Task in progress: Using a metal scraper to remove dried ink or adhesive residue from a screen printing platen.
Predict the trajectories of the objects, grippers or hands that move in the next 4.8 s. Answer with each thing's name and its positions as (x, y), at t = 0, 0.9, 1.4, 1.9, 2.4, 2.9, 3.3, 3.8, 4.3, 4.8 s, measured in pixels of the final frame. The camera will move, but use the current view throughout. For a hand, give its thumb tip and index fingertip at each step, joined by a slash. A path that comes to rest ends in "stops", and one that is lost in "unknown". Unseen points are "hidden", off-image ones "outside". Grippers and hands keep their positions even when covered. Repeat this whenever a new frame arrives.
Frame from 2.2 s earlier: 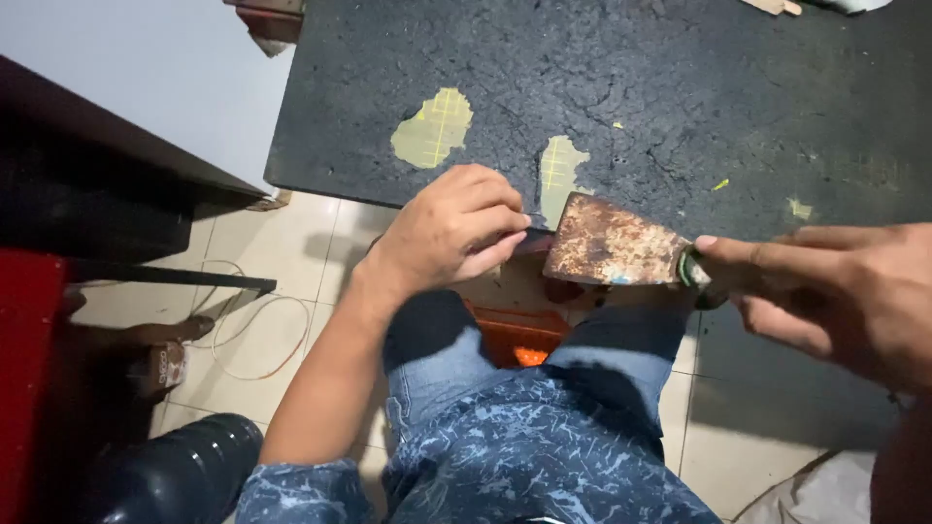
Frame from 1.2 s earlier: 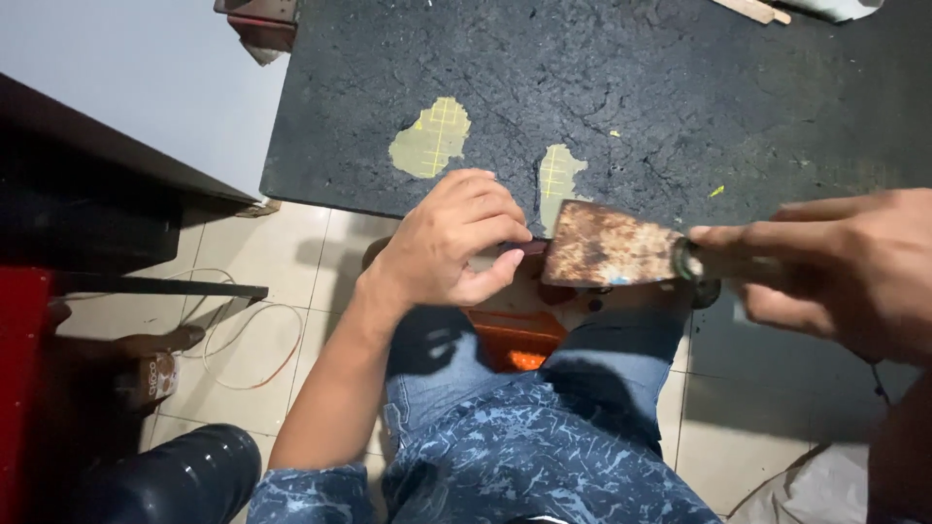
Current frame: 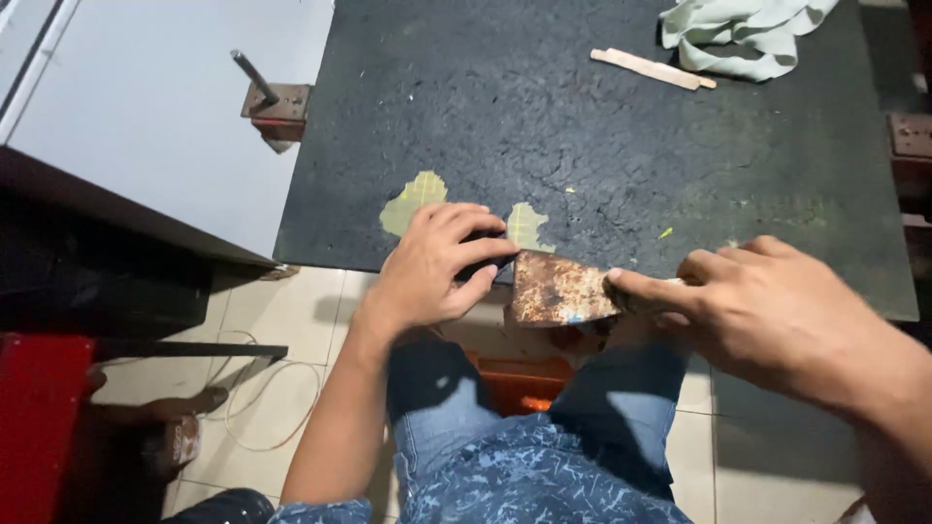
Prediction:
rusty metal scraper: (582, 293) (593, 306) (586, 302) (598, 292) (596, 252) (592, 250) (597, 247) (593, 247) (589, 242) (593, 275)
left hand: (493, 269)/(513, 253) (494, 275)/(517, 260) (486, 266)/(511, 242) (484, 260)/(509, 230) (492, 268)/(509, 228) (487, 269)/(506, 226) (485, 268)/(506, 224) (485, 266)/(506, 227) (483, 266)/(509, 238) (486, 237)/(490, 200)
right hand: (661, 331)/(609, 273) (643, 323)/(632, 288) (640, 327)/(623, 279) (673, 316)/(630, 264) (647, 286)/(632, 238) (642, 295)/(634, 242) (643, 295)/(631, 233) (637, 285)/(635, 238) (634, 283)/(625, 229) (646, 307)/(632, 261)

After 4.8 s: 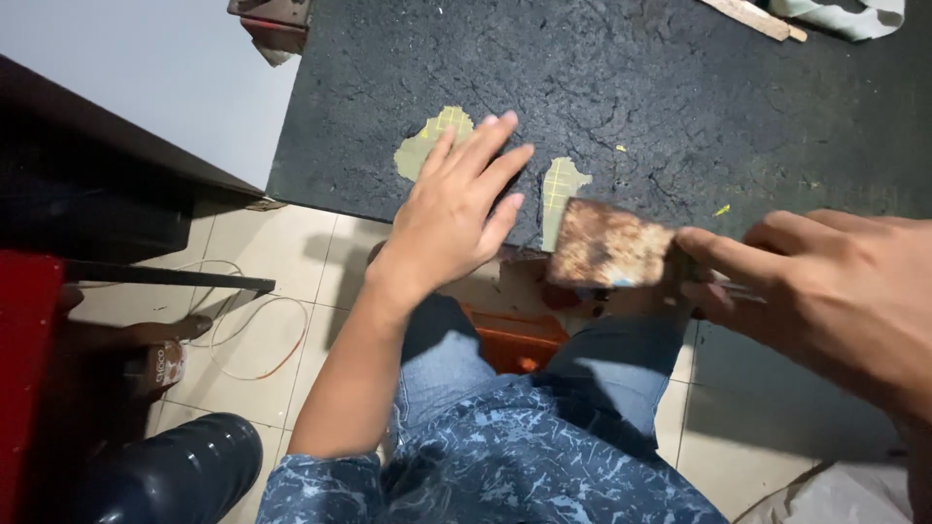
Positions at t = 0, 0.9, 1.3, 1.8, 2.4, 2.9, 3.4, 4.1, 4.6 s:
rusty metal scraper: (638, 252) (642, 261) (624, 258) (627, 252) (647, 233) (641, 237) (620, 254) (628, 255) (618, 242)
left hand: (520, 194)/(529, 151) (534, 200)/(535, 149) (534, 201)/(535, 150) (531, 197)/(536, 148) (541, 220)/(544, 138) (523, 201)/(540, 142) (539, 213)/(540, 148) (530, 202)/(541, 143) (533, 225)/(539, 150)
right hand: (694, 294)/(687, 240) (692, 308)/(683, 243) (669, 309)/(668, 247) (681, 288)/(679, 241) (706, 278)/(691, 207) (699, 268)/(690, 219) (669, 304)/(676, 251) (684, 302)/(677, 238) (661, 285)/(668, 228)

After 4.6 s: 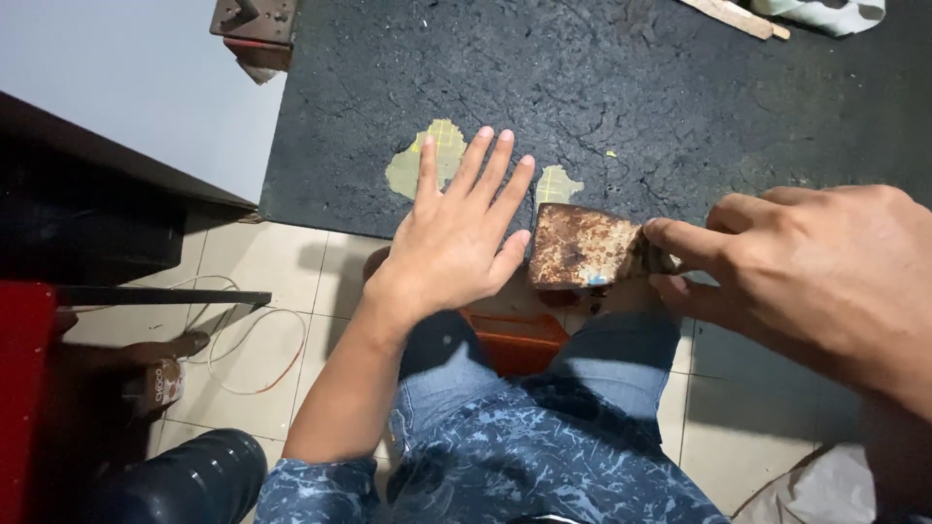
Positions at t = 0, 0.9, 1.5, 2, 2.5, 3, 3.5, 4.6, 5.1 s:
rusty metal scraper: (612, 249) (627, 258) (631, 234) (621, 227) (620, 229) (677, 226) (647, 229) (634, 235) (633, 247)
left hand: (527, 235)/(529, 160) (536, 212)/(549, 154) (518, 193)/(531, 133) (528, 201)/(516, 123) (529, 201)/(517, 125) (544, 225)/(517, 124) (556, 243)/(523, 131) (533, 261)/(537, 153) (522, 211)/(534, 151)
right hand: (656, 291)/(661, 233) (701, 307)/(687, 243) (700, 277)/(688, 211) (677, 248)/(717, 229) (683, 257)/(686, 218) (755, 262)/(748, 194) (724, 280)/(713, 212) (708, 272)/(684, 209) (712, 285)/(687, 233)

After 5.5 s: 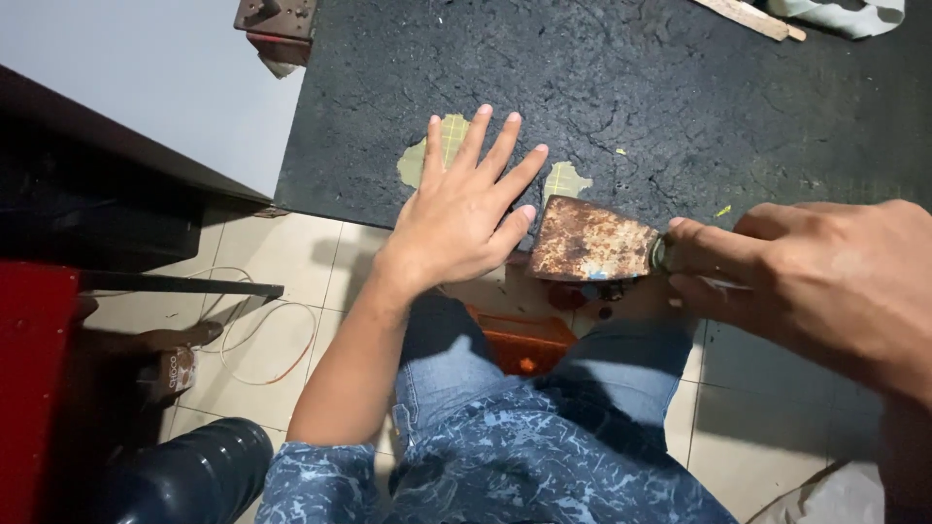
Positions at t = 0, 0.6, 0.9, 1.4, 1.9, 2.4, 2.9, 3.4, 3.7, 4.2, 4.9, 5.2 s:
rusty metal scraper: (620, 245) (701, 221) (637, 238) (622, 241) (681, 231) (632, 218) (629, 215) (644, 214) (641, 223) (625, 208) (716, 166) (705, 167)
left hand: (532, 208)/(544, 149) (557, 267)/(548, 146) (537, 244)/(551, 153) (529, 236)/(551, 154) (556, 228)/(547, 131) (541, 221)/(555, 147) (538, 220)/(552, 146) (535, 191)/(544, 127) (549, 190)/(518, 106) (525, 183)/(515, 104) (566, 185)/(511, 90) (548, 187)/(518, 98)
right hand: (681, 300)/(672, 226) (786, 277)/(796, 209) (710, 282)/(711, 227) (683, 281)/(700, 263) (754, 258)/(768, 221) (701, 261)/(705, 208) (701, 271)/(709, 214) (710, 251)/(719, 202) (726, 254)/(708, 192) (701, 233)/(683, 201) (785, 249)/(809, 150) (749, 204)/(734, 144)

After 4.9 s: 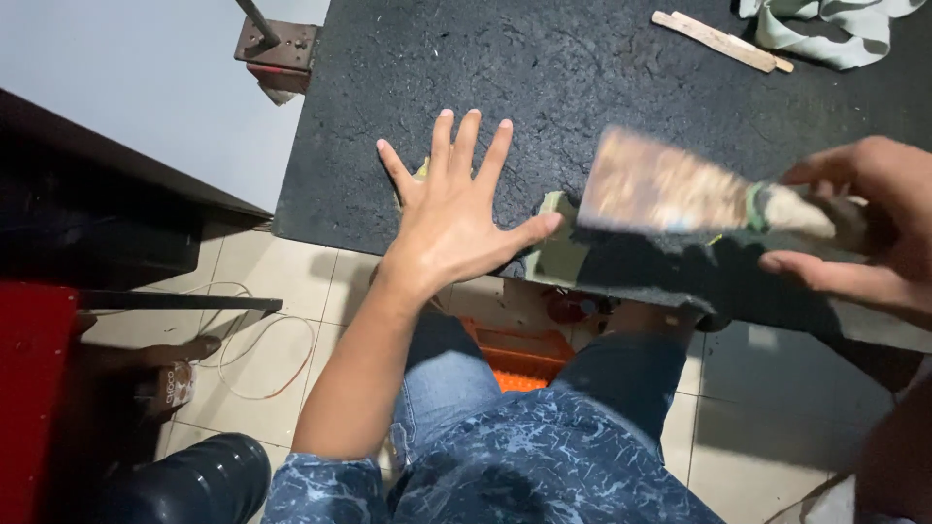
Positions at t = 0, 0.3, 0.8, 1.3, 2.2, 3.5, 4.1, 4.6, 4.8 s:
rusty metal scraper: (706, 195) (696, 196) (624, 251) (625, 246) (612, 244) (651, 261) (622, 225) (635, 213) (627, 205)
left hand: (559, 216)/(505, 121) (542, 216)/(512, 128) (541, 191)/(514, 127) (542, 203)/(520, 127) (531, 187)/(522, 128) (541, 245)/(522, 144) (522, 233)/(523, 148) (542, 220)/(519, 132) (533, 215)/(523, 138)
right hand: (775, 277)/(796, 182) (739, 232)/(723, 173) (689, 279)/(693, 241) (679, 287)/(666, 233) (662, 278)/(644, 230) (700, 307)/(695, 238) (665, 267)/(670, 209) (675, 257)/(689, 200) (673, 244)/(682, 197)

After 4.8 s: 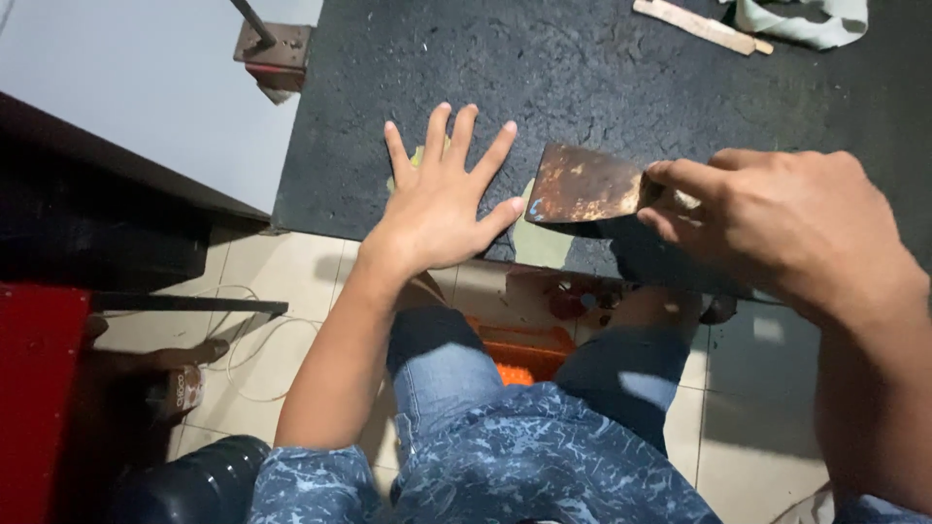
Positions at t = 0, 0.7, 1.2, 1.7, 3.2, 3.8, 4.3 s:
rusty metal scraper: (612, 186) (607, 174) (613, 244) (603, 232) (596, 228) (619, 194) (592, 220)
left hand: (521, 199)/(511, 126) (511, 191)/(513, 129) (507, 211)/(489, 128) (475, 196)/(469, 114) (470, 180)/(456, 110) (524, 268)/(512, 165) (534, 262)/(496, 138)
right hand: (656, 222)/(665, 177) (636, 211)/(659, 187) (673, 291)/(643, 232) (666, 268)/(637, 217) (649, 252)/(626, 219) (667, 227)/(685, 183) (663, 237)/(633, 198)

